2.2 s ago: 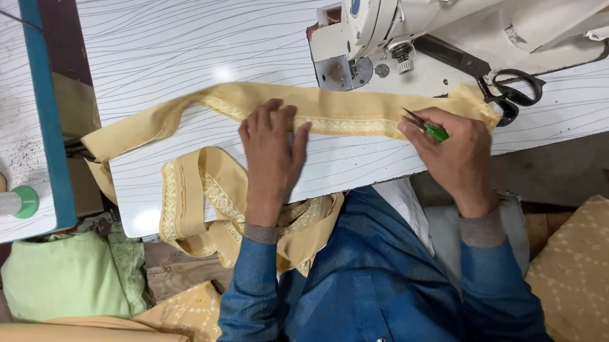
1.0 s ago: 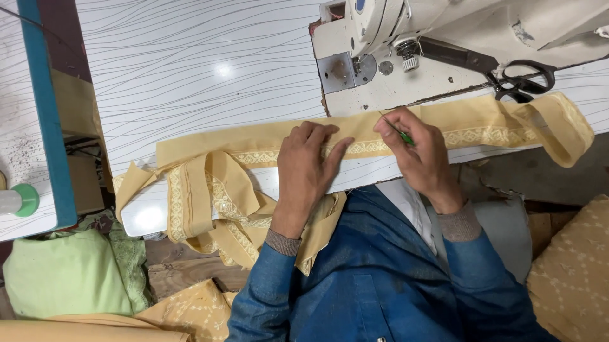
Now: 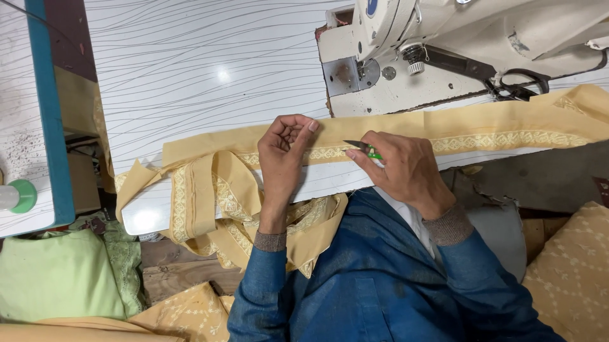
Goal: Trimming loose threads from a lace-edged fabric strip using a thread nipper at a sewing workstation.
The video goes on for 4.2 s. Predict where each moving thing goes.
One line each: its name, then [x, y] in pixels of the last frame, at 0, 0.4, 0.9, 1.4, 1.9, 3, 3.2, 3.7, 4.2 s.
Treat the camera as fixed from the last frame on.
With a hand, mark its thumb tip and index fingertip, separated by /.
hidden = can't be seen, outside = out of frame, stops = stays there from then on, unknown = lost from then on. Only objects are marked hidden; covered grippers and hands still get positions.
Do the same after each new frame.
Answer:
green thread nipper: [366, 148] [349, 150] [364, 138] [361, 145] [321, 153] [349, 132] [350, 131] [377, 123] [451, 131]
yellow lace-edged fabric strip: [333, 140] [314, 141] [328, 140] [317, 141] [298, 140] [319, 136] [318, 135] [320, 136] [326, 135]
left hand: [319, 124]/[314, 122] [291, 118]/[284, 107] [317, 150]/[316, 147] [280, 126]/[282, 120] [275, 123]/[276, 118] [311, 150]/[304, 140] [305, 140]/[302, 139] [289, 127]/[289, 128] [287, 128]/[289, 124]
right hand: [349, 150]/[363, 153] [332, 145]/[347, 156] [347, 136]/[350, 140] [346, 143]/[356, 142] [310, 153]/[320, 152] [327, 149]/[339, 131] [330, 148]/[341, 129] [366, 123]/[370, 120] [423, 135]/[453, 128]

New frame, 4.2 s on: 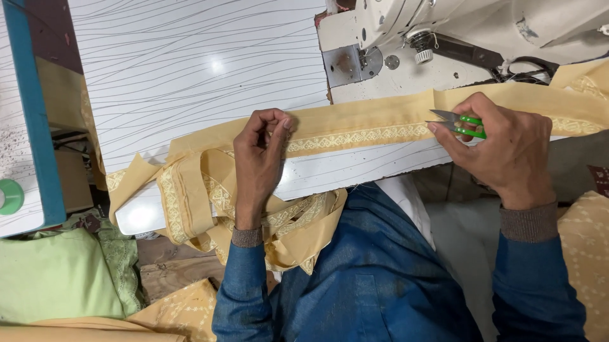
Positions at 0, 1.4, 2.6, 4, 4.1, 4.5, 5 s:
green thread nipper: [460, 123] [436, 133] [430, 140] [415, 140] [424, 132] [422, 125] [386, 143]
yellow lace-edged fabric strip: [328, 128] [362, 127] [325, 131] [316, 132] [312, 132] [300, 136] [300, 136]
left hand: [289, 122]/[290, 118] [358, 121]/[357, 117] [400, 126]/[396, 121] [388, 118]/[387, 112] [377, 110]/[380, 107] [347, 94]/[352, 90] [347, 93]/[351, 90]
right hand: [430, 127]/[462, 120] [414, 141]/[431, 121] [416, 136]/[425, 144] [398, 134]/[406, 141] [404, 130]/[412, 133] [397, 136]/[415, 125] [373, 141]/[382, 147]

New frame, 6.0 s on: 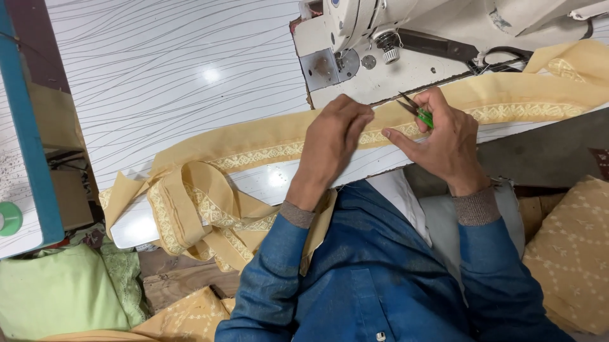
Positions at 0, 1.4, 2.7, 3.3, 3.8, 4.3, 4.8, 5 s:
green thread nipper: [419, 112] [343, 127] [346, 133] [350, 131] [347, 117] [384, 111] [391, 112] [395, 110]
yellow lace-edged fabric strip: [297, 136] [306, 132] [311, 134] [313, 132] [297, 135] [309, 134] [303, 139] [303, 141]
left hand: [370, 115]/[370, 115] [295, 137]/[290, 129] [301, 131]/[297, 130] [303, 131]/[299, 129] [264, 123]/[264, 120] [289, 133]/[292, 126] [262, 148]/[266, 141] [274, 156]/[269, 142]
right hand: [387, 134]/[417, 113] [324, 148]/[339, 131] [335, 138]/[343, 127] [338, 135]/[345, 131] [328, 136]/[345, 113] [362, 133]/[378, 112] [366, 133]/[383, 113] [372, 133]/[388, 114]

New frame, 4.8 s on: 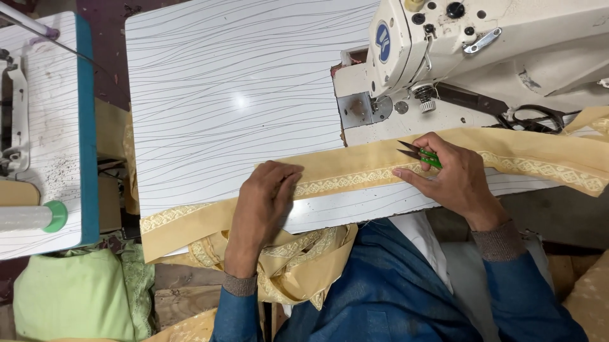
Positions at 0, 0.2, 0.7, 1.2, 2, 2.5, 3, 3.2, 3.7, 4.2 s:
green thread nipper: [422, 155] [427, 153] [423, 153] [423, 154] [409, 162] [424, 162] [427, 161] [435, 164] [443, 161] [416, 155]
yellow lace-edged fabric strip: [338, 172] [337, 174] [338, 171] [334, 173] [354, 166] [382, 161] [392, 160] [397, 160] [399, 161] [372, 166]
left hand: [301, 177]/[304, 171] [310, 186]/[306, 172] [301, 178]/[306, 172] [305, 174]/[306, 170] [321, 149]/[325, 145] [380, 166]/[379, 139] [384, 153]/[386, 152] [387, 152]/[389, 150] [386, 152]/[387, 150] [359, 151]/[364, 144]
right hand: [397, 172]/[415, 156] [403, 173]/[420, 156] [399, 177]/[416, 154] [399, 177]/[416, 153] [391, 164]/[405, 159] [404, 163]/[420, 156] [408, 164]/[423, 156] [413, 167]/[430, 160] [424, 163]/[441, 161] [386, 168]/[410, 149]

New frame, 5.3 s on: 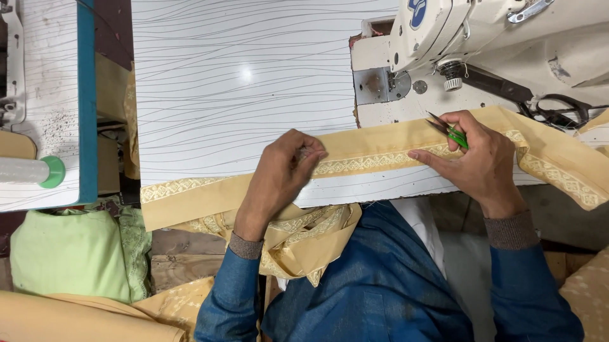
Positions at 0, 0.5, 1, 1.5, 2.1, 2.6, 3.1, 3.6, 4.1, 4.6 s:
green thread nipper: [449, 131] [447, 132] [446, 133] [396, 155] [350, 159] [358, 154] [352, 153] [355, 151] stops
yellow lace-edged fabric strip: [347, 153] [343, 154] [344, 153] [342, 154] [327, 147] [326, 147] [324, 148] [319, 151] [323, 150] [332, 148]
left hand: [325, 155]/[321, 150] [321, 160]/[321, 158] [321, 153]/[320, 156] [325, 153]/[325, 146] [317, 152]/[319, 145] [315, 149]/[318, 142] [309, 142]/[312, 136] [302, 140]/[304, 134] [320, 161]/[315, 153] [325, 151]/[319, 152]
right hand: [413, 158]/[443, 124] [412, 158]/[440, 125] [412, 160]/[439, 125] [377, 159]/[388, 156] [331, 161]/[350, 167] [337, 154]/[354, 162] [332, 157]/[355, 160] [338, 149]/[357, 162] [334, 166]/[357, 157] [336, 168]/[358, 157]

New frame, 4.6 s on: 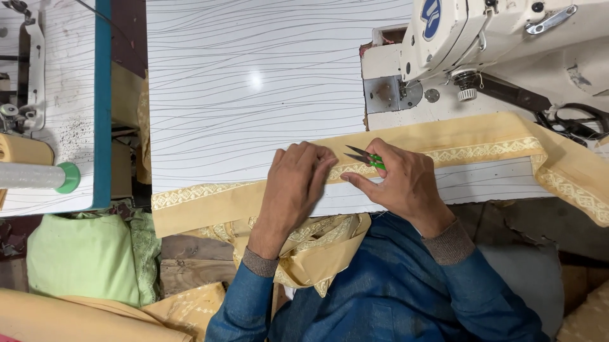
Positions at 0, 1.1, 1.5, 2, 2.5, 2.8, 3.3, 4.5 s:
green thread nipper: [368, 159] [367, 162] [386, 159] [458, 158] [465, 154] [472, 154] [392, 144] [406, 158]
yellow lace-edged fabric strip: [343, 157] [344, 159] [346, 157] [369, 150] [374, 151] [369, 153] [340, 154] [346, 156]
left hand: [335, 160]/[330, 160] [339, 156]/[335, 155] [337, 156]/[332, 154] [349, 148]/[349, 146] [346, 145]/[350, 145] [318, 139]/[323, 137] [312, 156]/[319, 154] [312, 146]/[317, 146]
right hand: [346, 176]/[369, 165] [340, 176]/[366, 168] [365, 168]/[381, 165] [434, 159]/[464, 158] [445, 153]/[467, 153] [451, 152]/[472, 156] [367, 157]/[393, 151] [384, 161]/[407, 158]

